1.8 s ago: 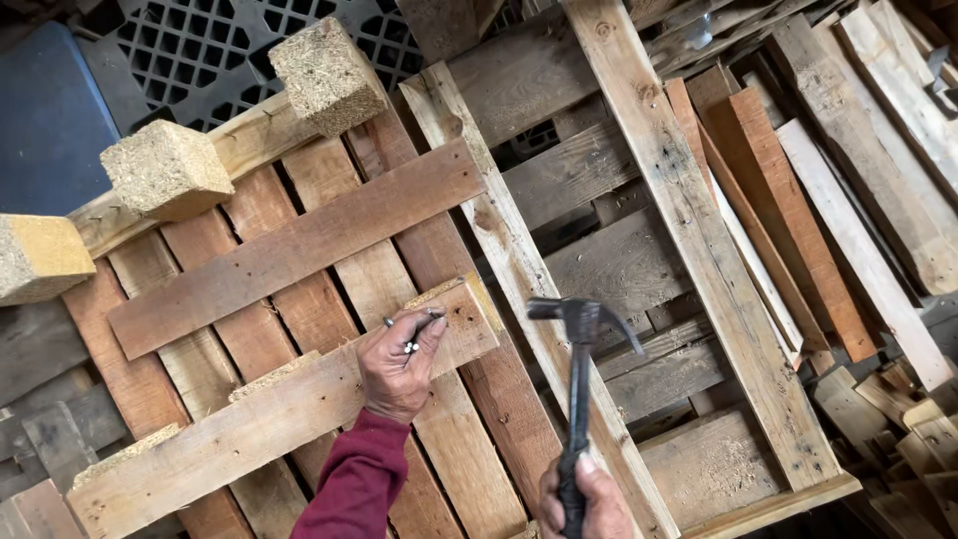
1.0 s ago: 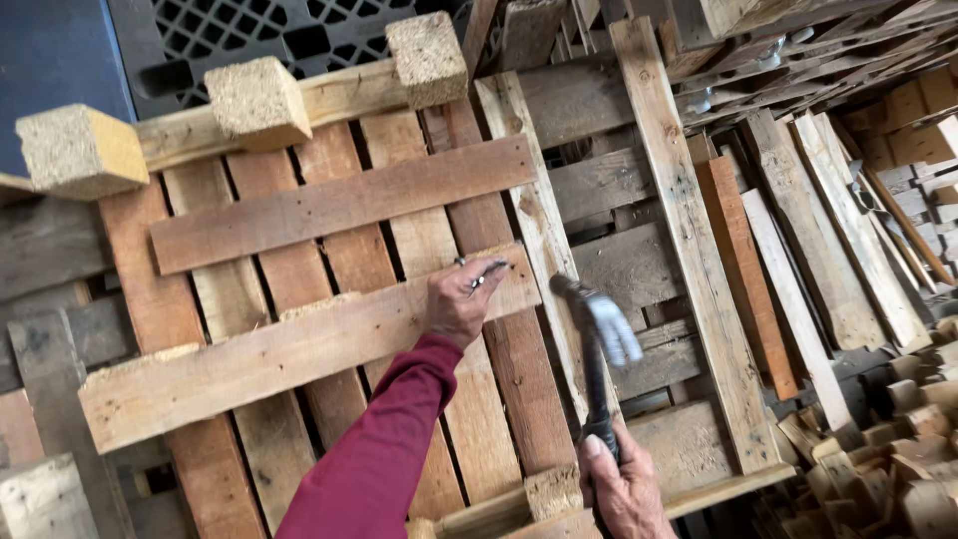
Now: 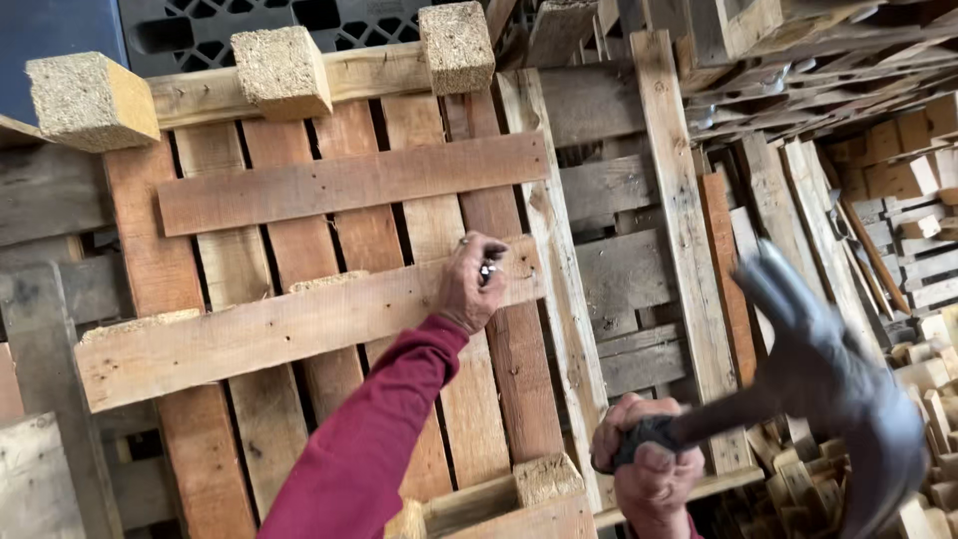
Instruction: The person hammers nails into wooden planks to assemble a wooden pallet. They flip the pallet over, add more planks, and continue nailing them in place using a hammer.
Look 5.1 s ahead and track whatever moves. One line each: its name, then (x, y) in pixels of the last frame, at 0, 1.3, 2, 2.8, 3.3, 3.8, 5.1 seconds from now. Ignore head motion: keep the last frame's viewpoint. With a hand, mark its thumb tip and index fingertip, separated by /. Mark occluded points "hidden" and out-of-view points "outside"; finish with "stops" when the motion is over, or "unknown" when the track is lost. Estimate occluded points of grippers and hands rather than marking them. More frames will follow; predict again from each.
claw hammer with black grip: (756, 401) (628, 313) (580, 334) (717, 280) (791, 393) (862, 315) (327, 346)
handful of nails: (486, 268) (455, 232) (462, 280) (446, 253) (414, 225) (418, 216) (113, 413)
left hand: (501, 258)/(502, 246) (451, 225)/(461, 217) (462, 250)/(476, 256) (472, 238)/(469, 223) (420, 206)/(420, 213) (419, 209)/(415, 191) (82, 384)/(102, 385)
right hand: (631, 423)/(612, 421) (613, 385)/(602, 397) (574, 392)/(563, 384) (655, 373)/(626, 367) (824, 386)/(759, 381) outside/(830, 368) (342, 396)/(360, 407)

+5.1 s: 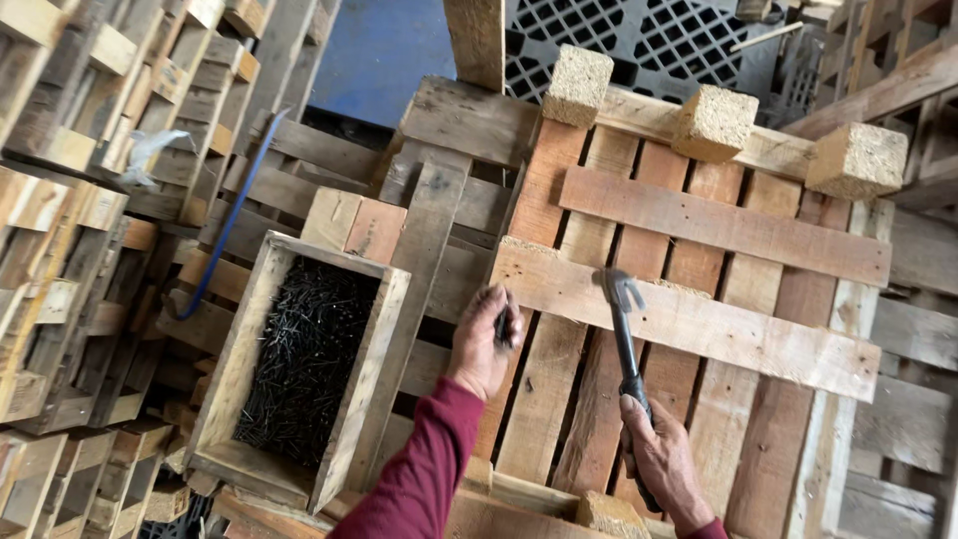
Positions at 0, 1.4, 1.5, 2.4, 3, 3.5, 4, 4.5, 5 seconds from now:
claw hammer with black grip: (627, 356) (596, 345) (630, 346) (573, 417) (578, 368) (599, 375) (624, 333) (610, 333) (593, 339)
handful of nails: (503, 325) (520, 272) (514, 270) (507, 244) (505, 239) (487, 235) (477, 235) stops
long pale wooden plank: (686, 322) (686, 322) (686, 322) (673, 315) stops
left hand: (499, 293)/(505, 301) (540, 270)/(548, 268) (526, 259)/(533, 260) (534, 228)/(522, 237) (534, 219)/(519, 241) (496, 215)/(484, 219) (477, 217)/(477, 228) (481, 232)/(471, 224) (476, 212)/(477, 219)
right hand: (631, 405)/(624, 420) (604, 403)/(600, 420) (628, 405)/(621, 413) (637, 429)/(655, 400) (635, 416)/(656, 397) (601, 427)/(595, 440) (654, 383)/(649, 408) (632, 372)/(624, 388) (599, 376)/(599, 396)

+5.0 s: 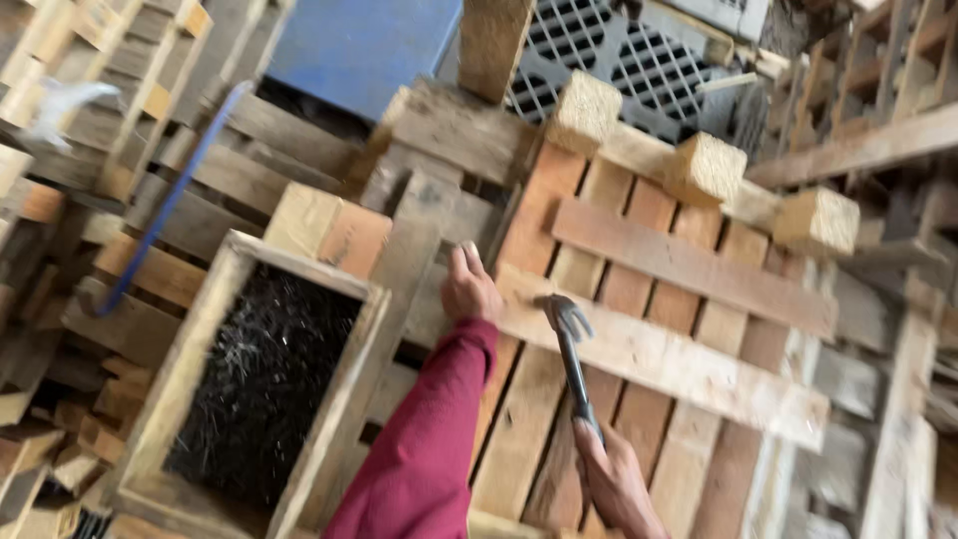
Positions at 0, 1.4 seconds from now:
claw hammer with black grip: (575, 374) (562, 408)
handful of nails: (467, 258) (475, 349)
left hand: (472, 235)/(470, 241) (471, 319)/(476, 326)
right hand: (580, 413)/(575, 431) (557, 450)/(550, 458)

